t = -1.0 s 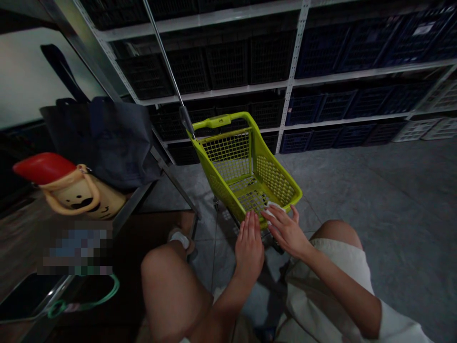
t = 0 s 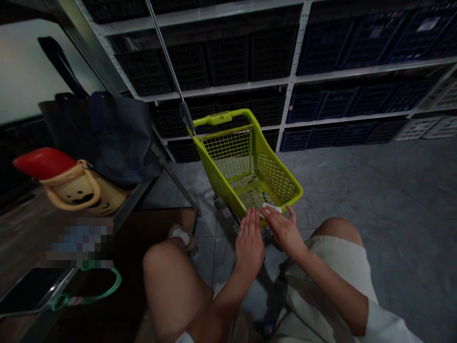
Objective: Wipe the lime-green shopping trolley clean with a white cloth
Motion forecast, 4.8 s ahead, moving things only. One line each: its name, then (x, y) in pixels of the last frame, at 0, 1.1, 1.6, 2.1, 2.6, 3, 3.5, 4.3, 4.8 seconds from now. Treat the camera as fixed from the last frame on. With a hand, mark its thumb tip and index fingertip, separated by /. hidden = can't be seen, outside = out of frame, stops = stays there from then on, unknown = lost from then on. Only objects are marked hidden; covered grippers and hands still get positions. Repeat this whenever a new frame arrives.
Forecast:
white cloth: (271, 209) (282, 201) (293, 195) (272, 207) (268, 210) (283, 199) (292, 195) (281, 203) (283, 200)
right hand: (273, 222)/(260, 212) (296, 212)/(284, 198) (306, 205)/(293, 195) (289, 218)/(274, 205) (271, 229)/(257, 215) (295, 212)/(285, 198) (305, 206)/(294, 194) (291, 217)/(279, 201) (297, 213)/(285, 200)

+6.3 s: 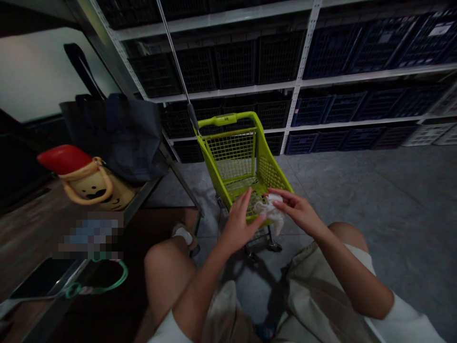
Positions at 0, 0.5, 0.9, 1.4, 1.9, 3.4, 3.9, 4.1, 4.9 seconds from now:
white cloth: (270, 211) (270, 204) (267, 191) (276, 198) (269, 200) (265, 221) (273, 214) (271, 216) (284, 200)
left hand: (261, 215)/(254, 191) (266, 197)/(265, 199) (248, 186)/(246, 187) (248, 189)/(245, 182) (253, 205)/(250, 193) (268, 210)/(266, 198) (263, 207)/(266, 213) (269, 215)/(267, 214) (246, 227)/(250, 207)
right hand: (273, 202)/(267, 190) (280, 203)/(276, 187) (285, 186)/(291, 168) (297, 177)/(299, 163) (287, 199)/(282, 186) (274, 204)/(264, 205) (280, 206)/(277, 206) (288, 198)/(268, 201) (288, 209)/(278, 195)

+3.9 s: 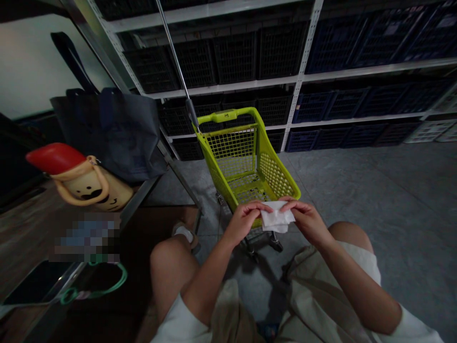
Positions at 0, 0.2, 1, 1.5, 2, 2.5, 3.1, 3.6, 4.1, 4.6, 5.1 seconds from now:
lime-green shopping trolley: (246, 171) (246, 171) (246, 173) (247, 173) (246, 174) (246, 175) (250, 173) (262, 170) (284, 173) (302, 177) (314, 180)
white cloth: (276, 215) (274, 217) (286, 200) (289, 204) (286, 199) (267, 210) (285, 204) (282, 199) (278, 194) (319, 183) (337, 185)
left hand: (266, 208)/(270, 214) (272, 216)/(270, 214) (248, 228)/(252, 207) (247, 235)/(249, 211) (249, 234)/(249, 210) (248, 233)/(248, 210) (239, 224)/(238, 201) (248, 229)/(246, 204) (260, 231)/(259, 208) (266, 233)/(265, 210) (275, 237)/(276, 214)
right hand: (284, 207)/(280, 207) (292, 199)/(271, 201) (291, 209)/(280, 194) (299, 216)/(284, 200) (298, 214)/(282, 199) (283, 218)/(266, 208) (300, 212)/(284, 203) (259, 224)/(248, 218) (285, 205)/(273, 192) (321, 199)/(308, 183) (339, 205)/(326, 186)

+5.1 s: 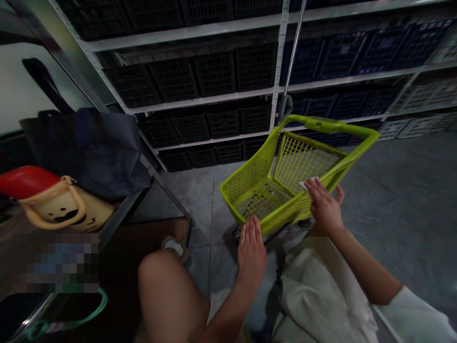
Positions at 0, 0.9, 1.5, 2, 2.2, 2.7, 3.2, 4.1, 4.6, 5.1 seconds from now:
white cloth: (308, 185) (250, 218) (260, 211) (296, 192) (257, 212) (290, 195) (283, 201) (266, 215) (296, 198) (293, 203)
left hand: (259, 240)/(257, 217) (242, 241)/(239, 220) (243, 244)/(237, 223) (247, 243)/(241, 221) (247, 241)/(242, 221) (247, 243)/(241, 221) (245, 244)/(239, 223) (253, 248)/(247, 226) (255, 249)/(249, 227) (256, 252)/(251, 229)
right hand: (313, 203)/(300, 186) (259, 233)/(244, 219) (268, 230)/(254, 212) (297, 212)/(284, 193) (268, 229)/(253, 212) (295, 217)/(281, 197) (294, 220)/(277, 202) (276, 234)/(261, 215) (300, 219)/(287, 201) (305, 223)/(287, 203)

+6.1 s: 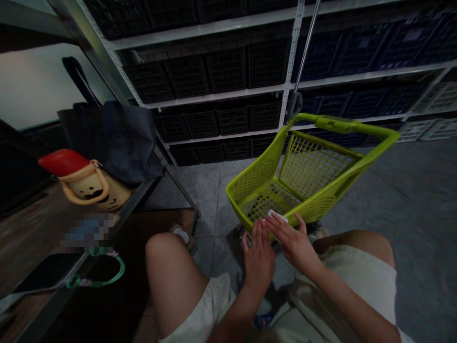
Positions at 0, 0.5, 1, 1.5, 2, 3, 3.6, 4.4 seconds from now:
white cloth: (277, 218) (278, 219) (272, 202) (274, 202) (283, 198) (306, 185) (297, 190) (263, 209)
left hand: (267, 243)/(264, 222) (266, 242)/(267, 221) (256, 227)/(254, 207) (256, 229)/(253, 209) (259, 231)/(254, 210) stops
right hand: (286, 237)/(266, 219) (288, 240)/(267, 220) (282, 222)/(267, 202) (282, 222)/(267, 202) (287, 218)/(274, 198) (308, 202)/(298, 184) (296, 207)/(286, 191) (268, 228)/(253, 210)

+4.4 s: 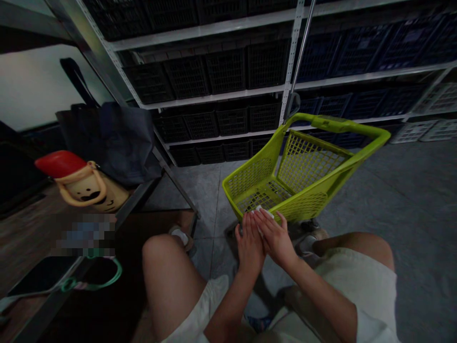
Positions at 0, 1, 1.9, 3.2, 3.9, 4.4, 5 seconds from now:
white cloth: (261, 212) (263, 212) (261, 214) (297, 195) (303, 195) (267, 214) (265, 217)
right hand: (265, 231)/(251, 213) (263, 229)/(250, 216) (268, 230)/(250, 216) (300, 213)/(287, 194) (309, 212)/(295, 191) (282, 231)/(262, 214) (270, 237)/(254, 218)

